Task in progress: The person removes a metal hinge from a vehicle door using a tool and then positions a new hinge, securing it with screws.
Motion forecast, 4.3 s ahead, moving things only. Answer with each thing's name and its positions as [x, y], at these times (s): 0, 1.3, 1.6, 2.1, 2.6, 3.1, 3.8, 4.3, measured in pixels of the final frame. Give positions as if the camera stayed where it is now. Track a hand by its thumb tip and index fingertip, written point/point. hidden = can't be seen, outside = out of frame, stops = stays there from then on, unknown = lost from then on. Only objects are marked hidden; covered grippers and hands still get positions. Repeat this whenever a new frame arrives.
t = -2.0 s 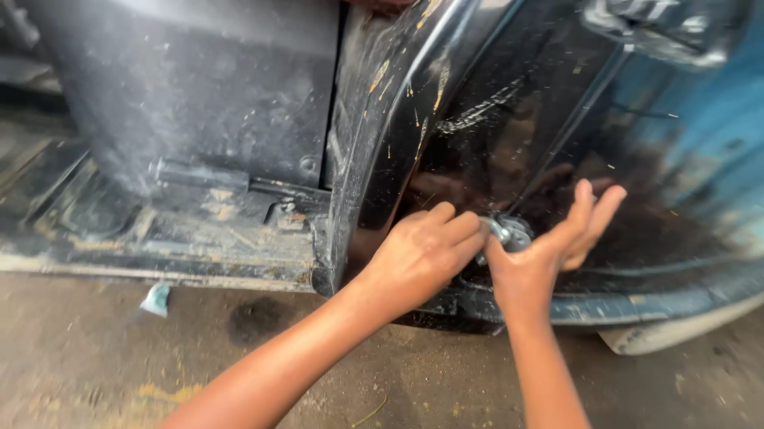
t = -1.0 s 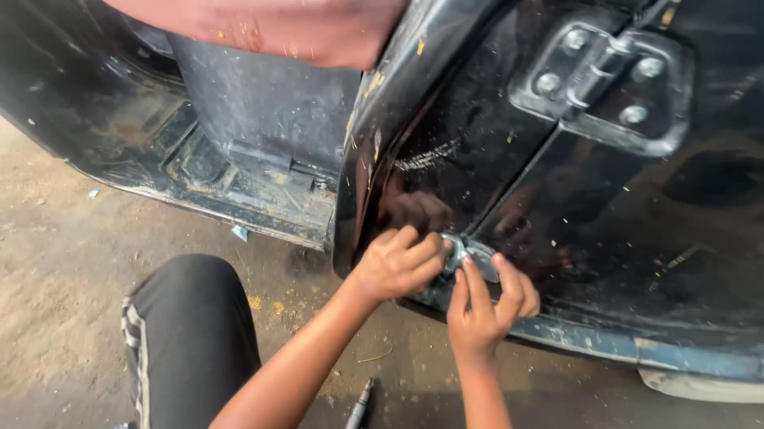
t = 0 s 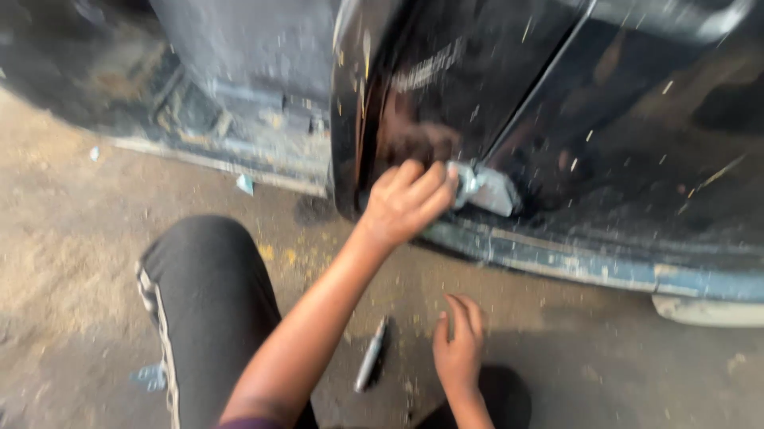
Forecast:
silver screwdriver: [371, 355] [365, 349] [395, 360] [471, 308] [462, 275] [452, 275] [457, 267] [453, 306]
shiny silver hinge: [480, 188] [485, 196] [484, 209] [491, 213] [489, 211] [484, 211] [485, 208] [479, 211]
left hand: [451, 187]/[455, 173] [448, 192]/[456, 185] [447, 204]/[449, 199] [436, 212]/[464, 185] [443, 205]/[465, 183] [442, 207]/[462, 184] [440, 207]/[462, 184] [468, 235]/[485, 250]
right hand: [444, 315]/[447, 299] [360, 360]/[373, 354] [404, 340]/[392, 334] [448, 322]/[483, 271] [444, 291]/[481, 250] [439, 291]/[476, 251] [449, 282]/[485, 238] [485, 280]/[462, 264]

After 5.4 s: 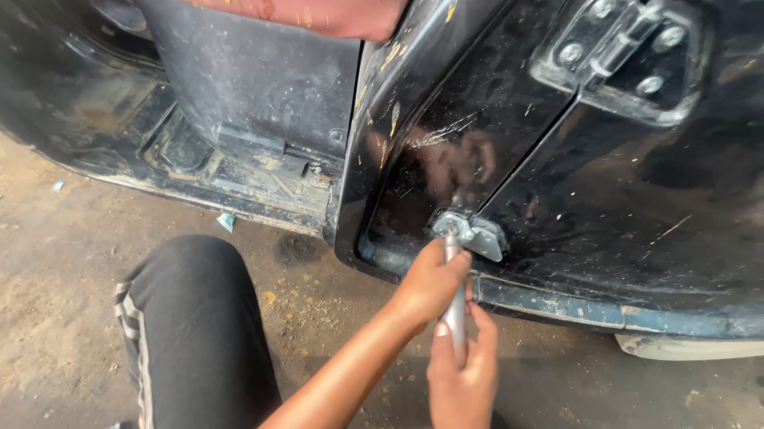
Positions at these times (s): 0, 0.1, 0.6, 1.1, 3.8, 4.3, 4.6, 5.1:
silver screwdriver: [455, 304] [458, 302] [465, 300] [459, 300] [434, 303] [440, 306] stops
left hand: [468, 254]/[466, 261] [480, 258]/[458, 261] [478, 264]/[464, 275] [477, 261]/[470, 265] [454, 264]/[444, 272] [463, 270]/[446, 279] stops
right hand: [452, 326]/[465, 304] [467, 327]/[456, 315] [472, 332]/[452, 323] [473, 325]/[457, 317] [453, 334]/[437, 305] [454, 327]/[422, 335] [459, 327]/[428, 346] [455, 326]/[426, 339]

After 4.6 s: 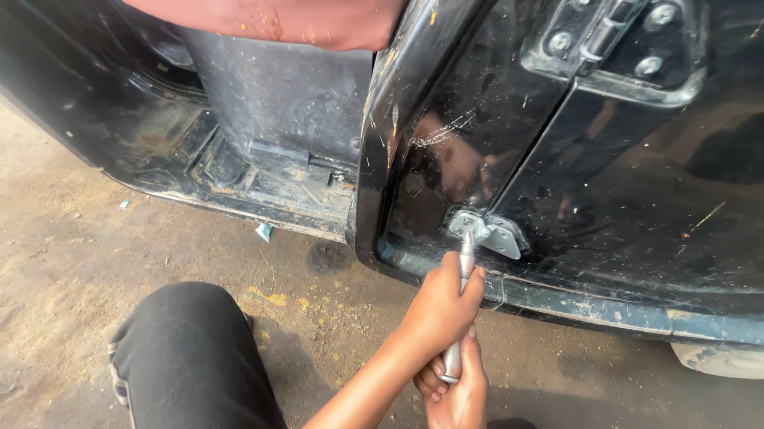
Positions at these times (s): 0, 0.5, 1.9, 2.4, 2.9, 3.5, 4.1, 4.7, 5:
silver screwdriver: [458, 307] [457, 306] [483, 310] [474, 308] [468, 310] [474, 304] [469, 302] [481, 314] [478, 307]
left hand: [482, 270]/[462, 278] [478, 267]/[458, 278] [497, 271]/[495, 274] [494, 276]/[488, 278] [488, 269]/[484, 268] [485, 260]/[476, 263] [496, 273]/[479, 269] [500, 283]/[492, 271] [496, 277]/[486, 269]
right hand: [475, 329]/[442, 347] [470, 327]/[439, 340] [509, 330]/[471, 338] [481, 333]/[459, 335] [486, 326]/[445, 324] [473, 328]/[457, 326] [462, 332]/[456, 322] [472, 334]/[446, 326] [487, 327]/[463, 319]

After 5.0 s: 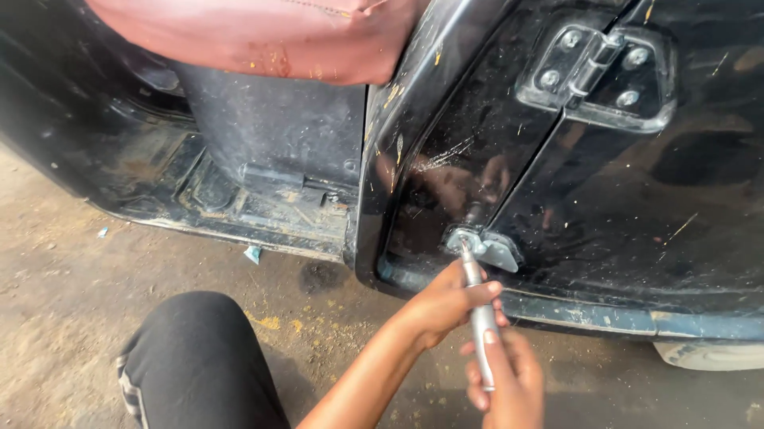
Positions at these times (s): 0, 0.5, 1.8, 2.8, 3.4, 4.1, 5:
silver screwdriver: [480, 316] [476, 312] [470, 308] [458, 307] [461, 319] [461, 321] [462, 308]
left hand: [496, 287]/[486, 279] [486, 271]/[484, 282] [485, 282]/[476, 282] [469, 274]/[471, 269] [470, 275]/[472, 291] [478, 291]/[475, 289] [484, 282]/[469, 276]
right hand: [489, 335]/[465, 328] [496, 314]/[464, 315] [455, 326]/[443, 324] [473, 313]/[443, 315] [477, 311]/[447, 318] [456, 325]/[439, 336] [471, 325]/[444, 343]

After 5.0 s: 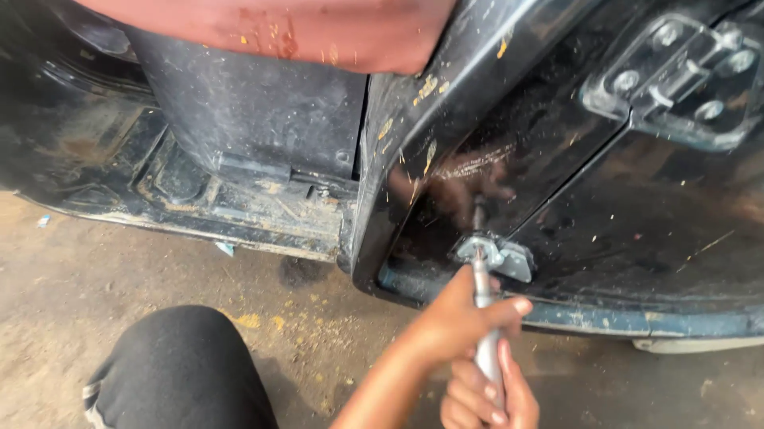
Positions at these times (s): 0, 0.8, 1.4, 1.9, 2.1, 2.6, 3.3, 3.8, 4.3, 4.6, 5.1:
silver screwdriver: [487, 328] [515, 364] [565, 388] [568, 395] [550, 386] [578, 385] [561, 383] [560, 366] [544, 367] [555, 375] [521, 349]
left hand: [515, 300]/[491, 289] [512, 310]/[513, 288] [520, 311]/[527, 304] [547, 327]/[543, 330] [534, 322]/[522, 323] [531, 311]/[539, 313] [534, 329]/[534, 318] [539, 324]/[541, 321] [547, 329]/[506, 313] [526, 325]/[538, 311] [529, 326]/[513, 319]
right hand: [495, 344]/[468, 368] [495, 351]/[472, 351] [541, 348]/[510, 356] [534, 355]/[511, 370] [514, 351]/[487, 357] [551, 342]/[523, 348] [538, 350]/[506, 360] [540, 349]/[505, 361] [504, 364]/[489, 377] [532, 350]/[498, 362] [489, 348]/[483, 349]

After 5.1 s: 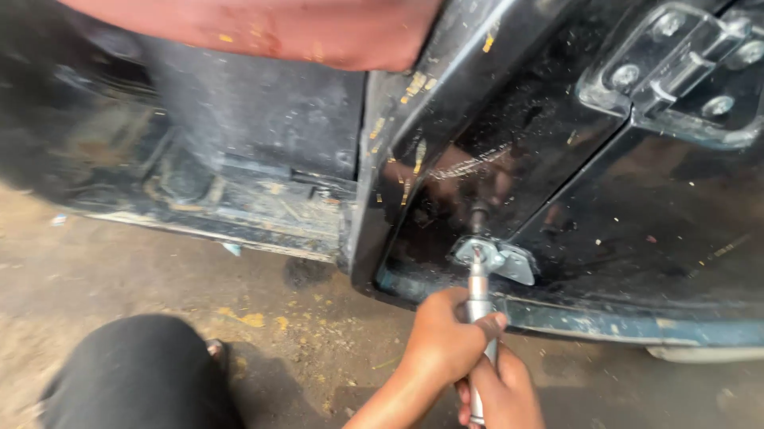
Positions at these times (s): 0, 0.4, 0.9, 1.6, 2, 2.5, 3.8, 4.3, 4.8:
silver screwdriver: [480, 336] [480, 310] [367, 383] [261, 394] outside outside outside hidden hidden
shiny silver hinge: [495, 259] [495, 259] [495, 259] [495, 259] [495, 259] [495, 259] [495, 259] [495, 259] [533, 234]
left hand: [499, 318]/[486, 312] [506, 283]/[473, 304] [391, 352]/[385, 347] [292, 383]/[285, 377] [239, 419]/[224, 412] outside [167, 387]/[163, 375] [488, 322]/[493, 293] [542, 252]/[523, 246]
right hand: [465, 343]/[461, 345] [482, 333]/[459, 343] [391, 402]/[385, 390] [328, 376]/[327, 366] [356, 349]/[353, 345] [366, 387]/[369, 384] unknown

